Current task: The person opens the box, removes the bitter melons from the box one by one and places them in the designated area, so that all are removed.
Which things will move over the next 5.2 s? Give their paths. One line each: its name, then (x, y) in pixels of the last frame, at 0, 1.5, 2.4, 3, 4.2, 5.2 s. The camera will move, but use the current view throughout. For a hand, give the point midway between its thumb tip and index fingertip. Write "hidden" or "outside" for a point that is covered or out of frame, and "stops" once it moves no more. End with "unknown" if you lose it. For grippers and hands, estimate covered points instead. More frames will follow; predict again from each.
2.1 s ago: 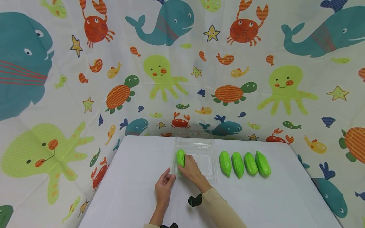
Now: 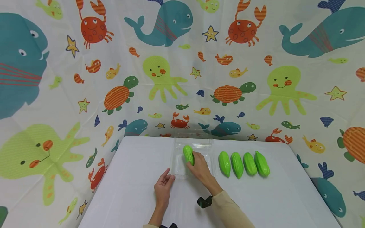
green bitter melon: (189, 156) (198, 154) (207, 152) (213, 152) (231, 151) (253, 154)
right hand: (186, 158) (194, 155) (204, 154) (210, 154) (229, 153) (252, 156)

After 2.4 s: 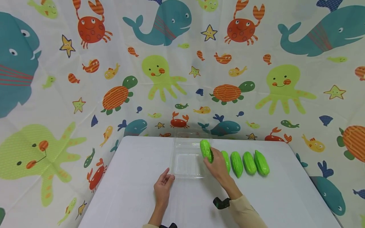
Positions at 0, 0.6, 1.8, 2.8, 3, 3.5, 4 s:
green bitter melon: (206, 151) (213, 151) (231, 151) (253, 153) (257, 154) (264, 155) (271, 156)
right hand: (204, 153) (210, 153) (229, 153) (251, 155) (256, 156) (264, 158) (270, 159)

